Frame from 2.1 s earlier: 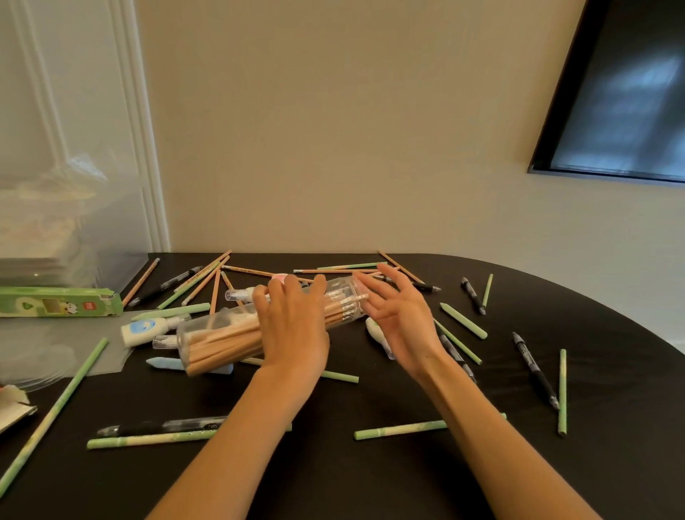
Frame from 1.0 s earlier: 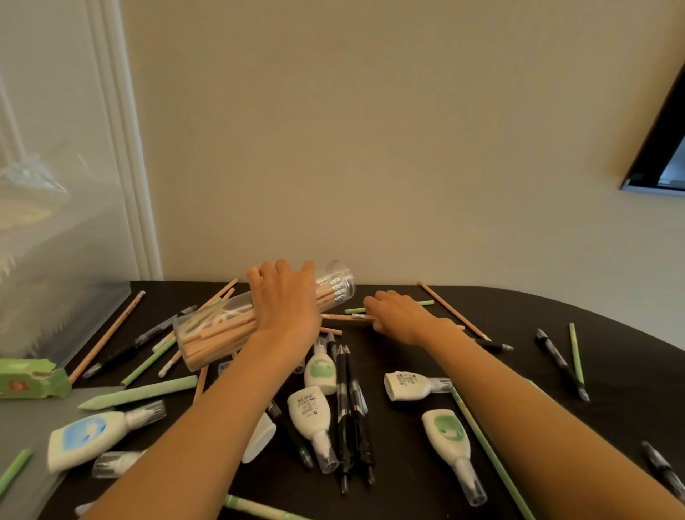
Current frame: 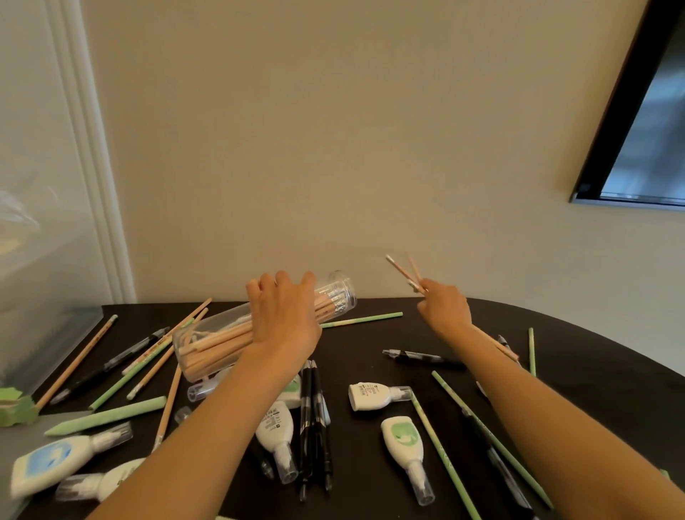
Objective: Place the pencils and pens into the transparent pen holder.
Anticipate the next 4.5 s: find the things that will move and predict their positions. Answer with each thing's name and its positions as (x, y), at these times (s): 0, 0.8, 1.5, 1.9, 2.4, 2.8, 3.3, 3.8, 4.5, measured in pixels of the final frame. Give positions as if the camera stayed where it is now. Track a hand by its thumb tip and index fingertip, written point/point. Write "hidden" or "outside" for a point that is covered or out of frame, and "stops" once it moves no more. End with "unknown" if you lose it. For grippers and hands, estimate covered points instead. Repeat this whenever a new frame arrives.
transparent pencil holder: (264, 327) (138, 475) outside outside outside outside outside outside outside
bunch of wooden pencils: (449, 306) (440, 415) (430, 428) (449, 413) (427, 410) (437, 404) (417, 426) (402, 435) hidden
left hand: (316, 311)/(312, 276) (260, 417)/(242, 340) (292, 473)/(268, 378) (288, 486)/(281, 394) (332, 500)/(332, 405) (341, 514)/(340, 414) (332, 512)/(330, 412) (302, 490)/(281, 393) (292, 489)/(271, 395)
right hand: (422, 297)/(419, 293) (408, 334)/(386, 362) (406, 376)/(389, 389) (406, 396)/(390, 386) (387, 393)/(381, 374) (400, 381)/(395, 370) (401, 378)/(374, 407) (382, 394)/(342, 440) (336, 423)/(309, 409)

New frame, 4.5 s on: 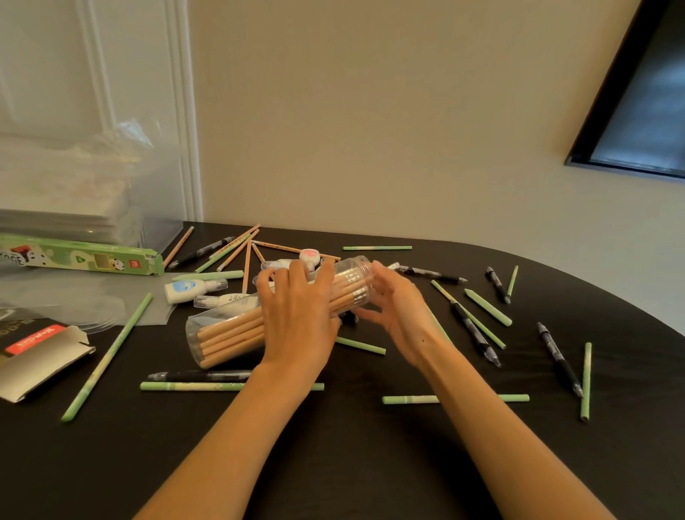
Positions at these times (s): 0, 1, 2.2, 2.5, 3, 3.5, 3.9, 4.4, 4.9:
transparent pencil holder: (280, 313) (278, 312) (363, 227) (356, 241) (359, 245) (361, 247) (360, 249) (364, 256) (383, 257)
wooden pencil: (260, 257) (260, 257) (260, 257) (260, 257) (260, 257) (260, 257) (260, 257) (278, 252) (244, 197)
left hand: (340, 300)/(331, 242) (334, 300)/(326, 240) (261, 254)/(254, 246) (263, 259)/(253, 258) (267, 258)/(287, 243) (272, 254)/(289, 245) (270, 249)/(285, 236) (242, 231)/(247, 226) (190, 213)/(189, 211)
right hand: (368, 265)/(349, 263) (400, 250)/(345, 268) (363, 256)/(391, 218) (354, 264)/(375, 226) (357, 264)/(378, 225) (359, 267)/(379, 227) (359, 268)/(377, 228) (365, 278)/(377, 236) (378, 282)/(390, 238)

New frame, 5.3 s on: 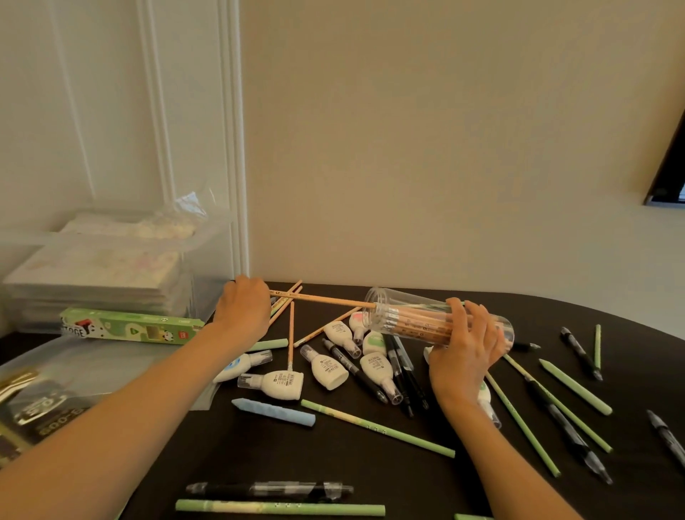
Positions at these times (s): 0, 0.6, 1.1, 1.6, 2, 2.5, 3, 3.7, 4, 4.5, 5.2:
transparent pencil holder: (438, 319) (442, 323) (445, 322) (438, 322) (422, 319) (420, 318) (429, 308) (480, 340) (496, 343) (485, 346) (474, 341)
wooden pencil: (316, 299) (328, 296) (337, 293) hidden hidden hidden hidden hidden hidden hidden hidden
pair of wooden pencils: (291, 336) (291, 336) (291, 336) (291, 336) (292, 346) (324, 305) (336, 259) (386, 310) (400, 290) (370, 325) (427, 324)
left hand: (256, 300)/(254, 290) (263, 297)/(262, 292) (270, 297)/(269, 292) (377, 320)/(372, 262) (303, 323)/(299, 320) (315, 321)/(312, 312) (353, 291)/(359, 283) (381, 350)/(389, 356) (363, 310)/(363, 316) (319, 337)/(332, 308) (404, 291)/(378, 258)
right hand: (437, 348)/(449, 302) (440, 346)/(451, 302) (442, 343)/(456, 299) (432, 347)/(446, 299) (424, 347)/(436, 299) (419, 344)/(436, 295) (429, 328)/(448, 286) (482, 369)/(508, 323) (498, 370)/(525, 326) (489, 373)/(507, 324) (473, 372)/(493, 323)

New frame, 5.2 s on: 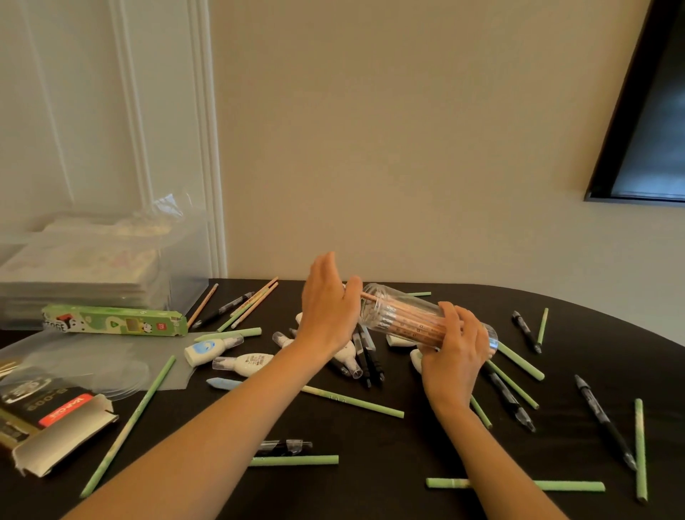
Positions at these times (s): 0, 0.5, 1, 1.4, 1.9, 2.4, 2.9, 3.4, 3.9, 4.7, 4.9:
transparent pencil holder: (426, 321) (373, 301) (340, 279) (339, 282) (339, 286) (341, 289) (344, 286) (355, 278) (442, 301) (443, 321) (433, 321)
pair of wooden pencils: (255, 303) (255, 303) (255, 298) (262, 297) (258, 290) (224, 291) (232, 291) (258, 243) (307, 281) (328, 305) (331, 304)
wooden pencil: (202, 306) (202, 306) (202, 306) (202, 306) (202, 306) (199, 294) (218, 296) (242, 258) (282, 289) (294, 306) (296, 307)
left hand: (357, 275)/(336, 248) (300, 255)/(309, 283) (250, 309)/(242, 302) (247, 304)/(247, 299) (249, 299)/(242, 293) (215, 298)/(206, 293) (216, 298)/(207, 293) (245, 267)/(240, 255) (283, 309)/(285, 290) (276, 319)/(301, 293) (270, 324)/(296, 301)
right hand: (426, 349)/(441, 304) (374, 323)/(384, 283) (346, 294)/(348, 260) (346, 299)/(350, 263) (348, 304)/(349, 270) (348, 304)/(351, 270) (352, 303)/(355, 269) (359, 294)/(369, 261) (439, 320)/(453, 281) (448, 340)/(449, 297) (438, 343)/(442, 300)

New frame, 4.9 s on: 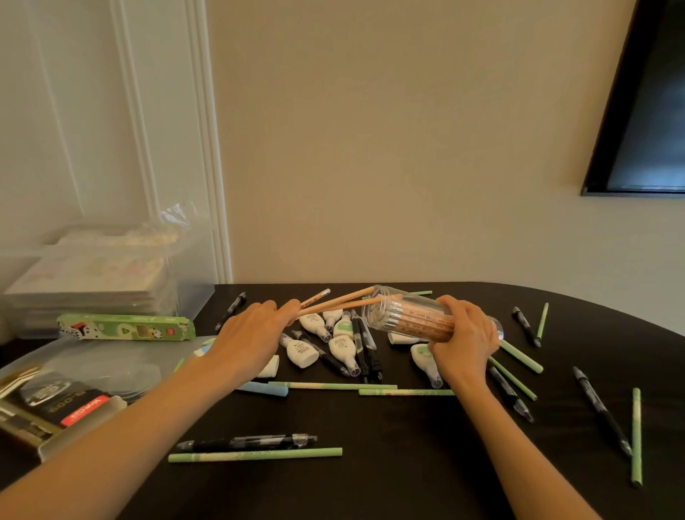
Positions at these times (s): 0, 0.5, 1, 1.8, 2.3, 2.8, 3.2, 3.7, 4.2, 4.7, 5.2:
transparent pencil holder: (431, 318) (431, 323) (418, 325) (427, 327) (425, 319) (417, 322) (412, 318) (411, 317) (418, 309) (361, 322) (307, 330)
wooden pencil: (298, 308) (292, 300) (351, 290) (367, 266) (315, 256) (310, 245) (312, 259) (357, 268) hidden hidden hidden
left hand: (274, 326)/(298, 303) (271, 315)/(304, 285) (345, 303)/(365, 280) (362, 315)/(378, 264) (323, 249)/(327, 237) (328, 246)/(298, 235) (332, 261)/(305, 252) (341, 230)/(320, 226) (387, 261)/(357, 238) (305, 259)/(319, 257) (127, 357)/(170, 316)
right hand: (438, 339)/(440, 297) (438, 341)/(434, 299) (421, 342)/(424, 301) (431, 344)/(435, 307) (428, 342)/(441, 299) (413, 344)/(429, 301) (409, 341)/(428, 298) (407, 340)/(429, 298) (402, 334)/(424, 291) (349, 353)/(361, 298) (300, 349)/(309, 298)

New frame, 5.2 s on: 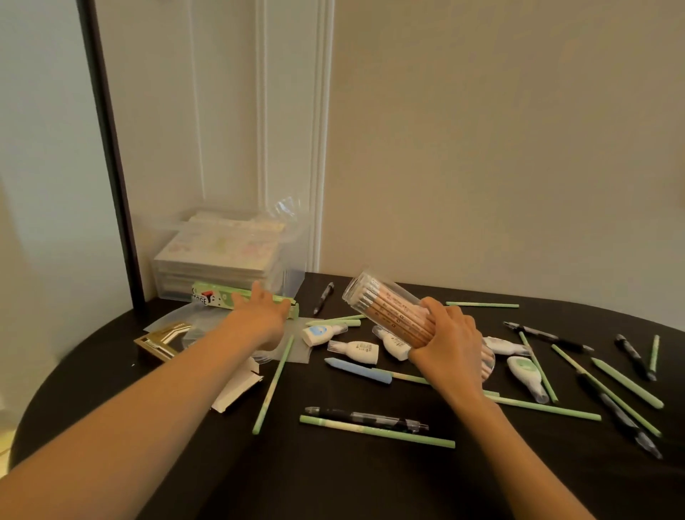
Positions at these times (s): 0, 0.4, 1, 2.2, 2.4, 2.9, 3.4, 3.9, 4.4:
transparent pencil holder: (415, 325) (398, 323) (411, 327) (499, 333) (499, 334) (509, 334) (503, 335) (442, 234) (356, 235)
clear round lid: (263, 352) (263, 352) (276, 349) (443, 310) (448, 308) (464, 303) (474, 302) (482, 165) (416, 206)
left hand: (258, 325)/(287, 295) (267, 320)/(282, 291) (290, 346)/(276, 322) (451, 288)/(448, 307) (459, 299)/(455, 297) (475, 293)/(469, 292) (480, 318)/(491, 291) (398, 266)/(395, 232) (313, 259)/(322, 219)
right hand: (407, 342)/(419, 295) (388, 336)/(400, 292) (404, 341)/(415, 294) (498, 356)/(501, 308) (500, 356)/(502, 308) (505, 354)/(511, 306) (502, 361)/(497, 316) (421, 227)/(425, 223) (382, 224)/(408, 211)

